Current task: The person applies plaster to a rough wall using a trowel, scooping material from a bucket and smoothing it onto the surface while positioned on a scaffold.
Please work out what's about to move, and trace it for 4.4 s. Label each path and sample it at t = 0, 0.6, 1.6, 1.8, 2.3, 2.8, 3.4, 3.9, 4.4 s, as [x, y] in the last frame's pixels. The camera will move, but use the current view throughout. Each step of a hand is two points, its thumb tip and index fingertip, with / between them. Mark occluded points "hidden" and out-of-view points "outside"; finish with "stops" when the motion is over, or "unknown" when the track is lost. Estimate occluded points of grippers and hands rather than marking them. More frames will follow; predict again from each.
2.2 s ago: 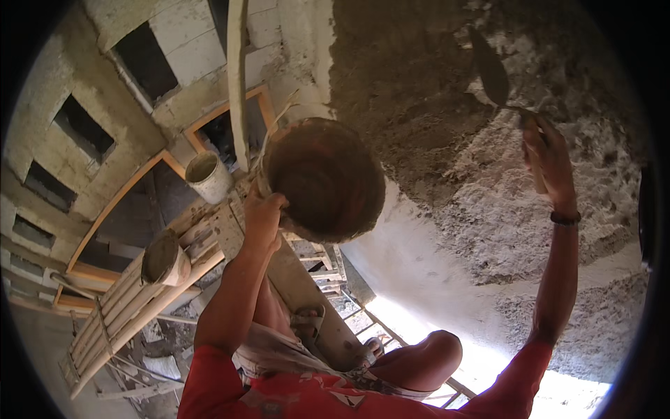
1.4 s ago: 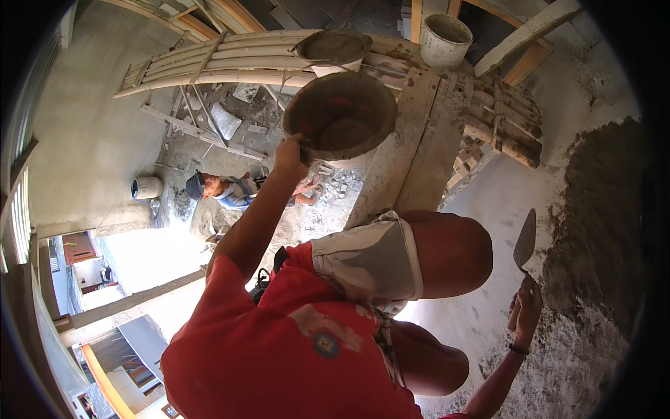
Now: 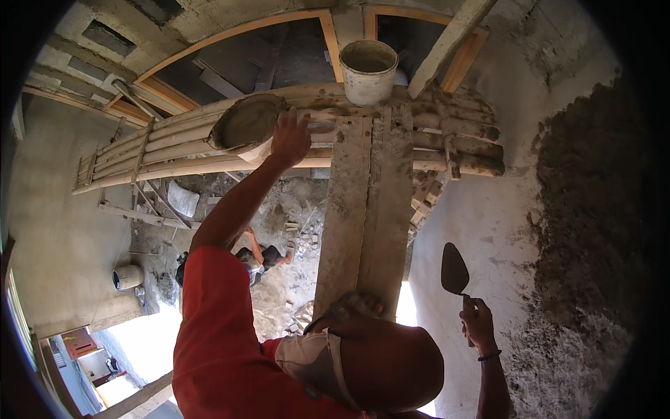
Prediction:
pointed metal trowel: [459, 283] [460, 304] [468, 289] [472, 294] [485, 287] [493, 305] [482, 310] [487, 317] [485, 304]
bucket full of mortar: [249, 128] [250, 127] [255, 124] [263, 131] [354, 233] [390, 249] stops
left hand: [309, 138]/[309, 116] [288, 112]/[279, 104] [224, 91]/[227, 99] [233, 102]/[230, 112] [332, 195]/[320, 208] [381, 238]/[382, 241] [331, 129]/[334, 117] [345, 116]/[355, 113] [340, 119]/[351, 115]
right hand: [462, 312]/[466, 306] [463, 328]/[464, 328] [474, 312]/[476, 312] [478, 316]/[480, 317] [489, 313]/[492, 314] [492, 343]/[497, 333] [483, 345]/[488, 335] [489, 349]/[493, 341] [488, 333]/[492, 327]

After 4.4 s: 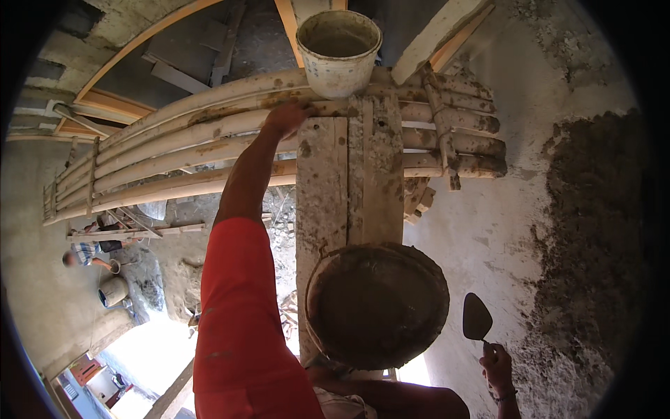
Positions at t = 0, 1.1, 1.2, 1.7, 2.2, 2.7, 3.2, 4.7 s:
pointed metal trowel: [479, 328] [483, 333] [483, 334] [488, 322] [456, 316] [422, 333] [409, 344] [404, 351]
bucket full of mortar: [377, 306] [377, 306] [377, 306] [377, 306] [377, 306] [383, 298] [393, 334] [410, 386]
left hand: [299, 120]/[313, 112] [294, 120]/[304, 111] [293, 120]/[303, 110] [293, 161]/[293, 150] [313, 260]/[302, 227] [322, 244]/[340, 233] [352, 300]/[358, 260] [395, 341]/[387, 335]
right hand: [482, 360]/[487, 351] [484, 362]/[490, 354] [484, 363]/[490, 355] [491, 350]/[494, 347] [483, 364]/[486, 349] [425, 361]/[430, 357] [430, 368]/[430, 366] [422, 359]/[428, 354]

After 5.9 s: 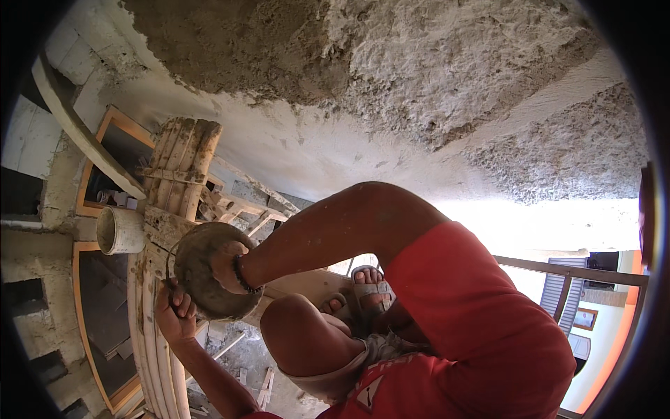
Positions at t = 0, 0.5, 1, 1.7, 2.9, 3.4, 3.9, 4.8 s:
pointed metal trowel: hidden [357, 164] [441, 182] [459, 215] [290, 288] [285, 293] stops
bucket full of mortar: [217, 271] [235, 262] [244, 264] [283, 288] [279, 297] [279, 294] [274, 304] [274, 304]
left hand: [162, 283]/[173, 280] [168, 274]/[180, 271] [166, 273]/[176, 283] [201, 299]/[212, 305] [255, 334]/[255, 322] [260, 337]/[251, 322] [273, 342]/[249, 324] [295, 340]/[260, 324]
right hand: [241, 275]/[241, 273] [395, 197]/[381, 173] [466, 217]/[461, 199] [482, 237]/[477, 226] [326, 280]/[315, 276] [318, 288]/[313, 285] [322, 291]/[309, 287] [323, 284]/[328, 283]

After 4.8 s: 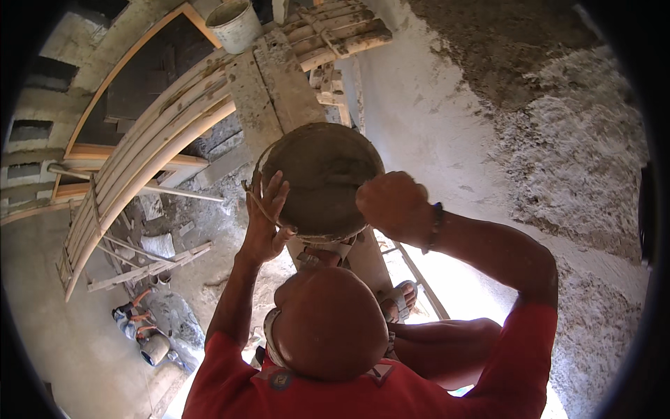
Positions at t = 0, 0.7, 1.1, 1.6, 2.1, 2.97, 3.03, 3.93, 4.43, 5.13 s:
pointed metal trowel: [345, 180] [334, 184] [390, 172] [348, 195] [359, 191] [590, 152] [585, 155] [529, 131] [476, 159] [398, 163]
left hand: [302, 229]/[289, 186] [294, 199]/[289, 189] [285, 205]/[283, 200] [281, 207]/[283, 200] [278, 208]/[278, 200] [268, 206]/[270, 199] [276, 202]/[278, 196] [273, 207]/[276, 200] [271, 205]/[275, 203] [285, 200]/[286, 194]
right hand: [379, 209]/[383, 212] [370, 197]/[372, 197] [423, 181]/[427, 172] [374, 210]/[378, 193] [383, 215]/[387, 196] [594, 184]/[594, 176] [593, 196]/[593, 186] [532, 153]/[534, 144] [531, 213]/[540, 170] [442, 182]/[436, 166]

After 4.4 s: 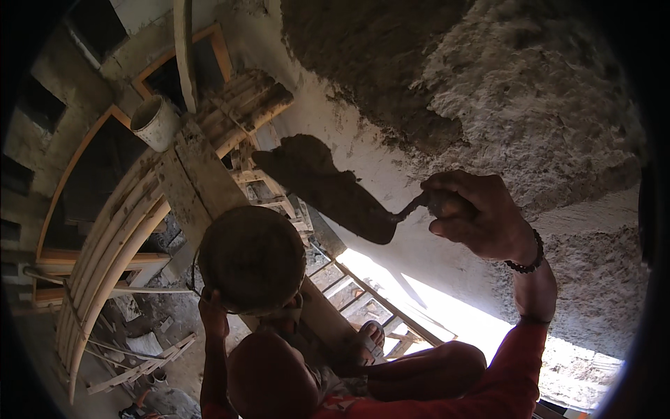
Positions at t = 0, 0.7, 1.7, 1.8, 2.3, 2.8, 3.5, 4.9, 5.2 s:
pointed metal trowel: [351, 204] [303, 225] [273, 253] [274, 252] [285, 237] [506, 76] [429, 109] [356, 195] [292, 214]
bucket full of mortar: [251, 260] [261, 256] [260, 258] [261, 256] [254, 262] [258, 258] [256, 259] [266, 252] [262, 255]
left hand: [216, 289]/[220, 286] [225, 282]/[227, 276] [227, 285]/[227, 278] [226, 284]/[225, 277] [221, 287]/[222, 279] [223, 286]/[223, 280] [219, 287]/[221, 283] [231, 278]/[230, 271] [232, 282]/[228, 274]
right hand: [432, 229]/[426, 183] [348, 229]/[338, 216] [303, 257]/[303, 245] [304, 261]/[303, 248] [359, 256]/[351, 219] [531, 103]/[527, 96] [442, 132]/[444, 121] [412, 215]/[402, 190] [327, 218]/[322, 212]

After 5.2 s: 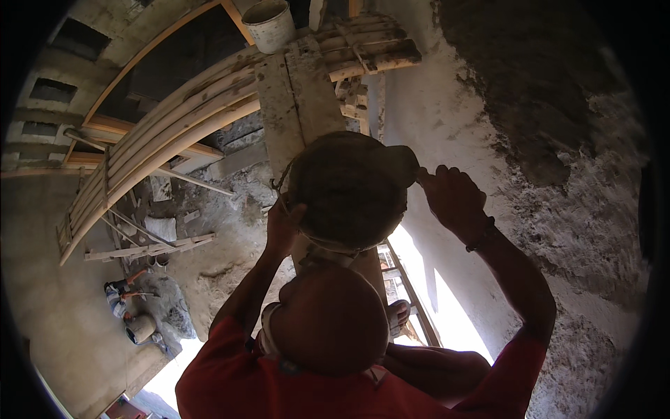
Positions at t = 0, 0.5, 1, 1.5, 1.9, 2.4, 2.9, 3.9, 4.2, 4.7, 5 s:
pointed metal trowel: [401, 168] [369, 199] [372, 194] [535, 194] hidden [567, 139] [614, 129] hidden [448, 193] [379, 194] [371, 199]
bucket full of mortar: [347, 192] [348, 189] [336, 188] [329, 184] [333, 185] [336, 185] [337, 185] [339, 187] [351, 186] [358, 188] [350, 189]
left hand: [304, 205]/[302, 195] [305, 201]/[302, 191] [289, 199]/[291, 190] [283, 197]/[286, 187] [287, 197]/[289, 190] [288, 196]/[291, 191] [289, 196]/[292, 193] [289, 197]/[293, 191] [304, 193]/[304, 186] [319, 198]/[312, 185] [305, 199]/[302, 188]
right hand: [432, 188]/[429, 180] [397, 208]/[398, 195] [400, 220]/[400, 200] [571, 271]/[580, 217] unknown

